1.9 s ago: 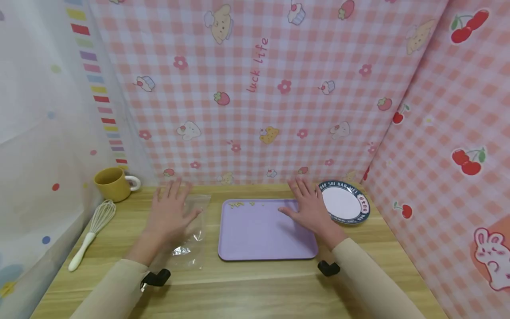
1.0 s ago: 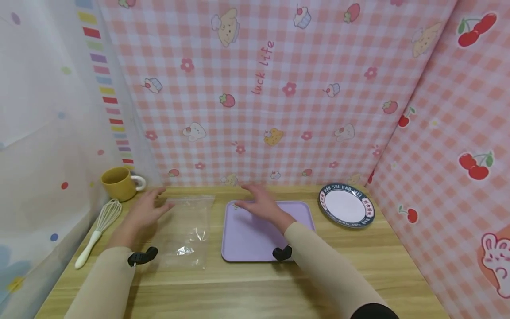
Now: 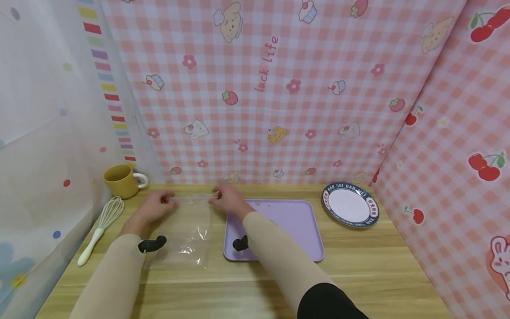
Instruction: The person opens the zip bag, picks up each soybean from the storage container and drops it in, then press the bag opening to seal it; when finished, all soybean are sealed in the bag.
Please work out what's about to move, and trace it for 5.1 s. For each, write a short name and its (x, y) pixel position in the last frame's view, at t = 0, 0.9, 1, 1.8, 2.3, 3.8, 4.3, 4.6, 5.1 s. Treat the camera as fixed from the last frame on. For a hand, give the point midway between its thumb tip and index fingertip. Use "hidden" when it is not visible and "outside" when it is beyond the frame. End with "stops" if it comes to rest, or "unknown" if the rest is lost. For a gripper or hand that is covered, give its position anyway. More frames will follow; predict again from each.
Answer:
clear plastic zip bag: (186, 231) (187, 225) (187, 225) (186, 195) (189, 206) (194, 217) (195, 220) stops
left hand: (180, 197) (181, 185) (182, 183) (175, 161) (175, 180) (189, 198) (193, 203) (195, 206) (195, 197)
right hand: (212, 195) (212, 190) (213, 189) (214, 169) (213, 185) (212, 196) (205, 196) (204, 200) (204, 202)

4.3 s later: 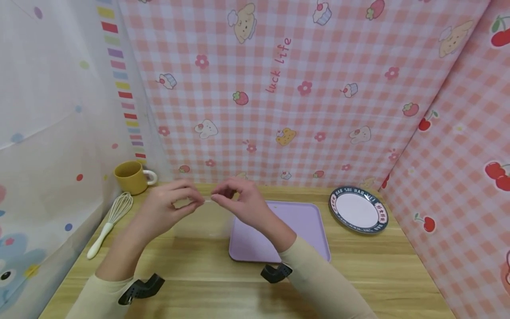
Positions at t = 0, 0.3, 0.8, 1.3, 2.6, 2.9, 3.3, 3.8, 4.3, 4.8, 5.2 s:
clear plastic zip bag: (204, 219) (205, 219) (207, 218) (211, 218) (212, 214) (212, 209) (214, 210) (214, 210) (213, 201) (210, 201) (208, 199)
left hand: (202, 202) (203, 204) (203, 196) (206, 195) (209, 193) (212, 193) (215, 197) (213, 197) (201, 196) (187, 192) (182, 191)
right hand: (213, 195) (212, 199) (212, 201) (212, 200) (211, 201) (213, 201) (216, 202) (218, 203) (227, 199) (234, 198) (236, 197)

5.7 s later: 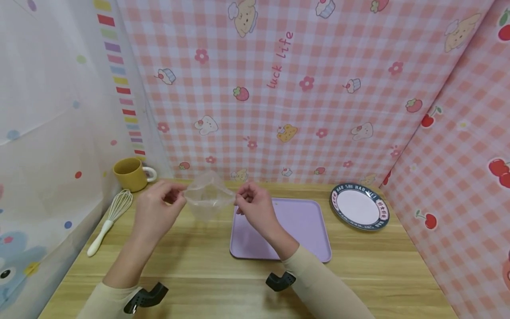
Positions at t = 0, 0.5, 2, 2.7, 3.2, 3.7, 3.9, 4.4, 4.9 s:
clear plastic zip bag: (209, 197) (202, 211) (204, 217) (205, 217) stops
left hand: (184, 191) (192, 191) (201, 201) stops
right hand: (236, 195) (221, 202) (221, 211) (243, 201) (266, 202) (275, 203) stops

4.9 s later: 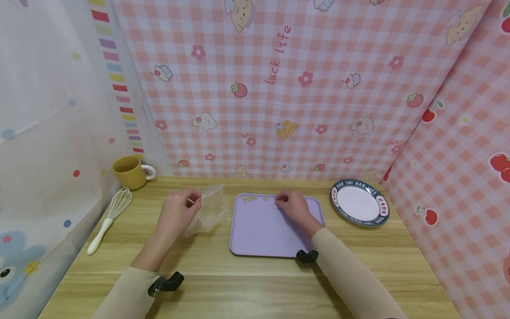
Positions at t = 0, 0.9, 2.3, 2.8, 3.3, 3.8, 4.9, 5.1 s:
soybean: (277, 201) (228, 201) hidden hidden hidden hidden hidden hidden
soybean: (266, 199) (266, 199) (266, 199) (266, 199) (266, 199) (265, 199) (261, 200) (252, 200)
right hand: (274, 200) (229, 200) (232, 193) (257, 194) (264, 199) (263, 199) (259, 199) (253, 200)

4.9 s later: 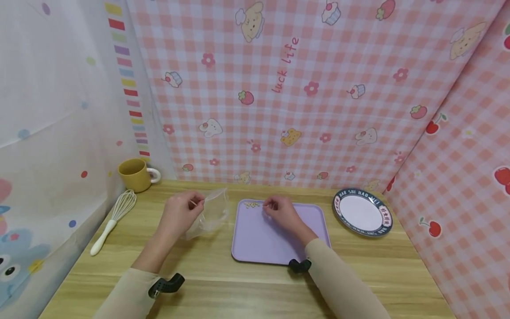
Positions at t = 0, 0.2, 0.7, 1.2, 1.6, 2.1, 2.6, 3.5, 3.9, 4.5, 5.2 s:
soybean: (264, 206) (255, 207) (226, 207) (219, 205) hidden hidden hidden hidden hidden hidden hidden
soybean: hidden hidden (268, 206) (268, 206) (268, 206) hidden hidden (269, 205) (270, 206) (264, 207) (220, 209)
right hand: (262, 205) (255, 206) (227, 206) (219, 203) (222, 204) (242, 204) (261, 203) (268, 205) (268, 205) (262, 206) (221, 207)

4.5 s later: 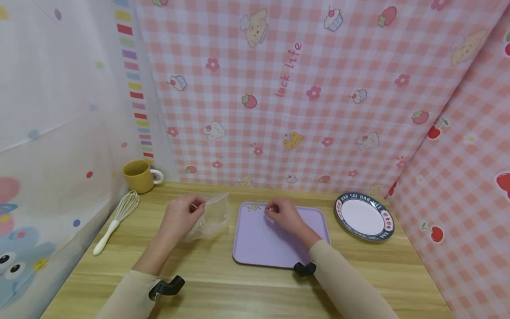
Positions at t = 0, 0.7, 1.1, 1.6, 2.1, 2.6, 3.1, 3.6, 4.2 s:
soybean: (265, 210) (222, 211) hidden hidden hidden hidden hidden hidden hidden
soybean: (260, 207) (260, 207) (260, 207) (260, 207) (260, 207) (260, 207) (260, 207) (267, 210) (241, 212)
right hand: (264, 208) (223, 209) (224, 210) (254, 206) (267, 207) (266, 207) (266, 208) (265, 209) (242, 210)

